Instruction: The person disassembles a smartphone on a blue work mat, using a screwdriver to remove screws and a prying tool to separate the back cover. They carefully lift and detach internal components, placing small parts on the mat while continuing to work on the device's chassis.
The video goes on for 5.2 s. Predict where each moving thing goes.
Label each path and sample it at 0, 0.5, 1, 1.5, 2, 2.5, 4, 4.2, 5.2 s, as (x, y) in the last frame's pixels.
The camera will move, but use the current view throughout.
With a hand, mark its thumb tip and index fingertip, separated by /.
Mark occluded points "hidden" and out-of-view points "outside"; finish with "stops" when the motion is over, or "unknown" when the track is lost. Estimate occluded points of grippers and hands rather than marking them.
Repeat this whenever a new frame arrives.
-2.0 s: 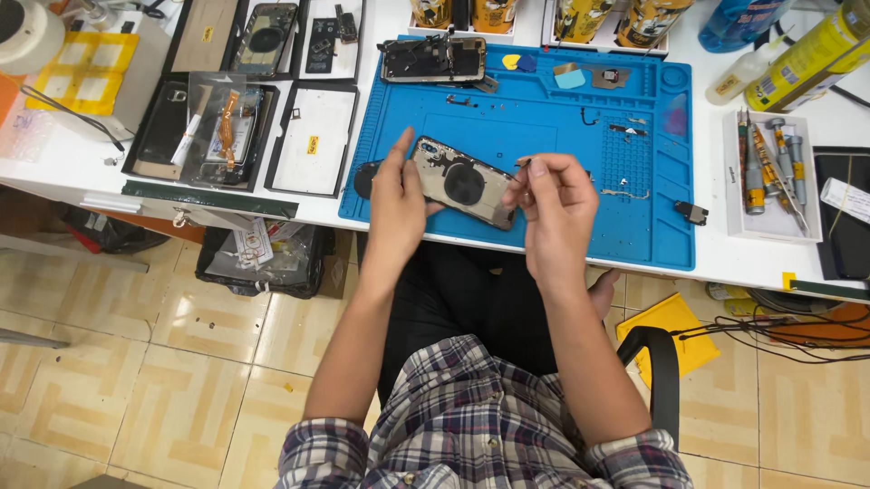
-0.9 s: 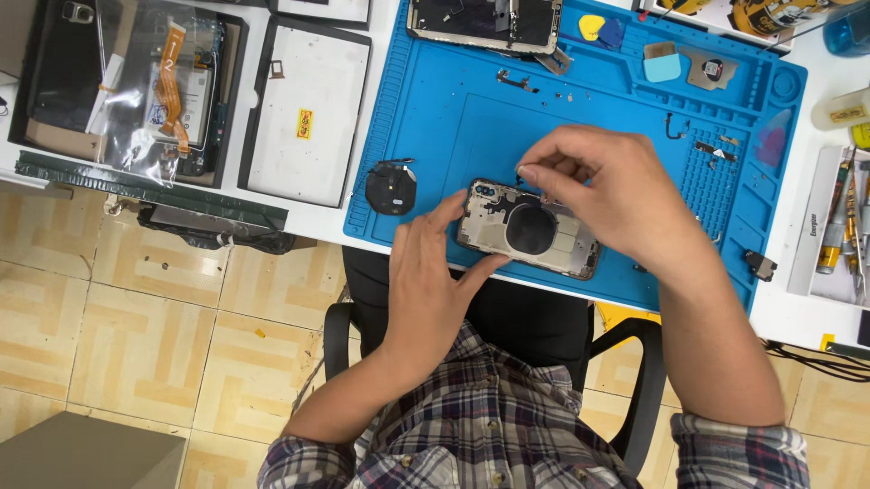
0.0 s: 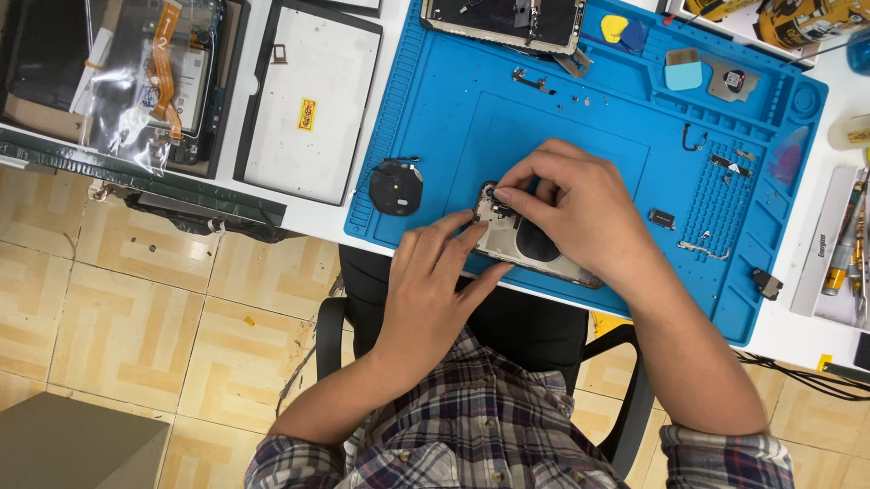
phone chassis with black round coil: (536, 236) (536, 236) (530, 236) (522, 235) (526, 237) (531, 237) (512, 233) (505, 233) (505, 233)
left hand: (507, 265)/(487, 229) (504, 264)/(486, 230) (505, 265)/(483, 228) (503, 266)/(481, 227) (502, 266)/(480, 229) (490, 258)/(478, 214) (501, 263)/(481, 185) stops
right hand: (502, 193)/(497, 188) (523, 196)/(515, 183) (523, 223)/(498, 191) (494, 219)/(498, 192) (507, 198)/(507, 194) (535, 194)/(534, 195) (504, 203)/(506, 197) (497, 203)/(501, 201) (497, 212)/(496, 202)

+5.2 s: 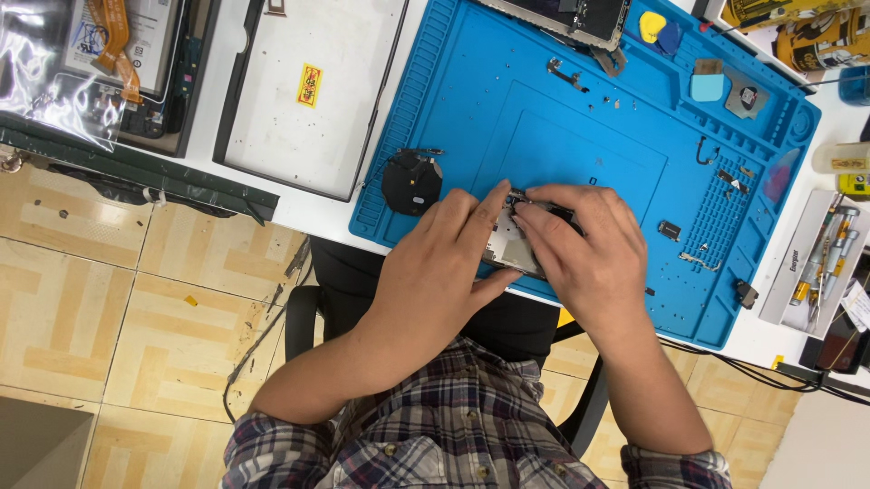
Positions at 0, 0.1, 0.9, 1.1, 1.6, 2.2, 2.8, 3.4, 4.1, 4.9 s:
phone chassis with black round coil: (527, 240) (528, 240) (531, 242) (533, 242) (546, 244) (569, 253) (568, 250) (565, 249) stops
right hand: (521, 217)/(522, 207) (521, 218)/(521, 208) (526, 227)/(521, 209) (528, 225)/(522, 209) (558, 219)/(541, 203) (587, 223)/(587, 197) (551, 243)/(563, 244) (561, 219)/(572, 221) (553, 209)/(561, 211) (556, 208)/(564, 210)

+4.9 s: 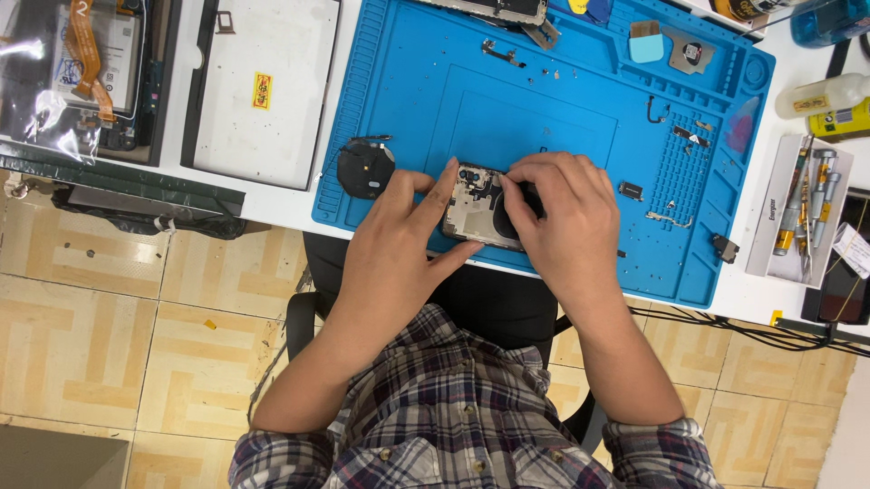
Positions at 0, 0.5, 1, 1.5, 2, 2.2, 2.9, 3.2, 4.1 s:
left hand: (474, 241)/(456, 161) (493, 166)/(486, 163) (487, 162)/(494, 156) (497, 232)/(493, 179) (494, 239)/(489, 186) (495, 238)/(489, 188) (498, 241)/(485, 189) (497, 246)/(492, 199) (341, 261)/(353, 287)
right hand: (505, 177)/(511, 177) (507, 175)/(513, 177) (544, 182)/(541, 178) (518, 184)/(527, 175) (515, 169)/(519, 169) (514, 179)/(521, 179) (513, 200)/(518, 201) (541, 222)/(545, 215) (484, 110)/(496, 139)

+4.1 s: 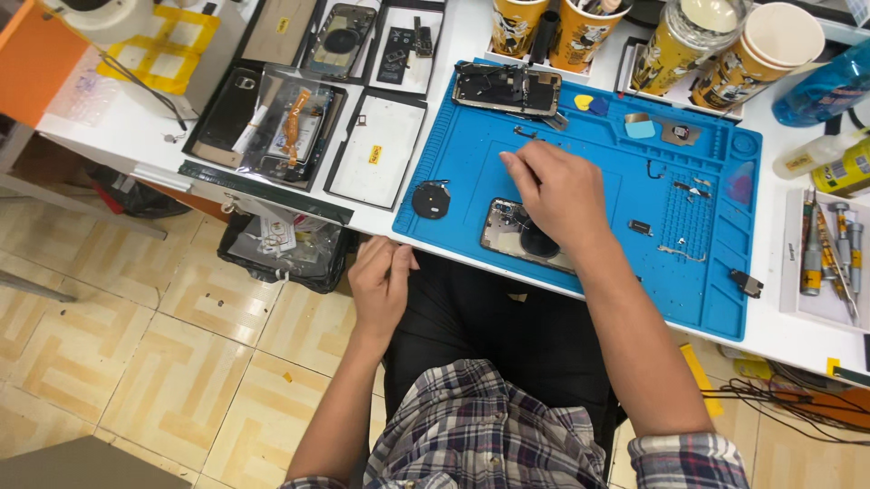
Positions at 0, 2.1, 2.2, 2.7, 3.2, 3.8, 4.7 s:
phone chassis with white-ringed coil: (340, 41) hidden (413, 128) (566, 226) (605, 301) (597, 370) (589, 366)
orange and black precision screwdriver: hidden (866, 249) (866, 249) outside outside (803, 444) (730, 424)
right hand: (507, 153)/(516, 173) outside outside (795, 213)/(808, 221) outside (762, 405)/(759, 374) (662, 374)/(668, 373)

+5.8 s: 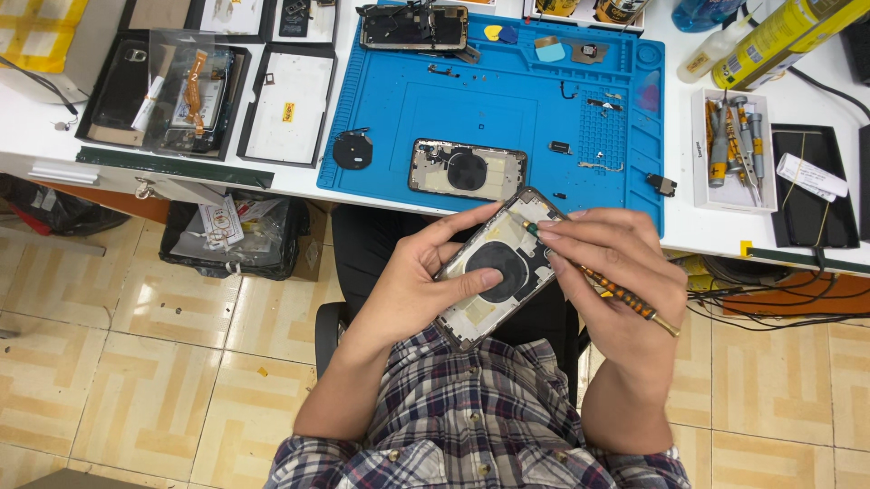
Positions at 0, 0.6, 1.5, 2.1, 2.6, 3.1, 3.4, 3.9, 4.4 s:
left hand: (497, 278)/(498, 207) (498, 277)/(500, 209) (499, 268)/(503, 211) (495, 269)/(502, 212) (495, 267)/(504, 213) (494, 260)/(505, 216) stops

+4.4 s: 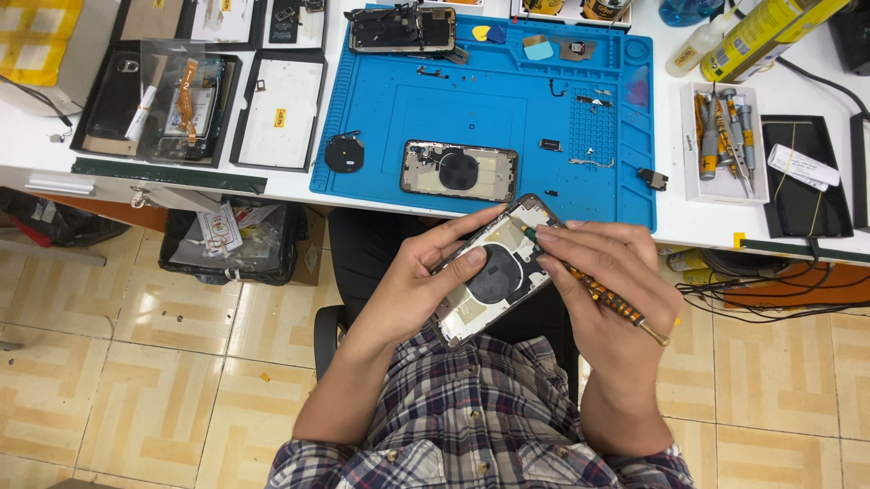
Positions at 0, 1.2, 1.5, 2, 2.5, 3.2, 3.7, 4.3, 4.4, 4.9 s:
phone chassis with white-ringed coil: (496, 270) (475, 302) (477, 314) (487, 323) (483, 320) (484, 252) (503, 265) stops
orange and black precision screwdriver: (597, 289) (479, 266) (498, 284) (522, 82) (517, 70) (667, 267) (585, 301) (579, 300) stops
left hand: (484, 256)/(500, 210) (468, 292)/(467, 228) (470, 299)/(473, 243) (481, 306)/(496, 265) (476, 304)/(492, 265) (466, 249)/(472, 206) (493, 257)/(496, 207) (488, 258)/(494, 208) stops
right hand: (539, 254)/(543, 243) (510, 257)/(485, 258) (510, 268)/(495, 272) (500, 93)/(515, 93) (503, 89)/(521, 82) (696, 239)/(660, 239) (537, 266)/(539, 263) (533, 265)/(532, 261) stops

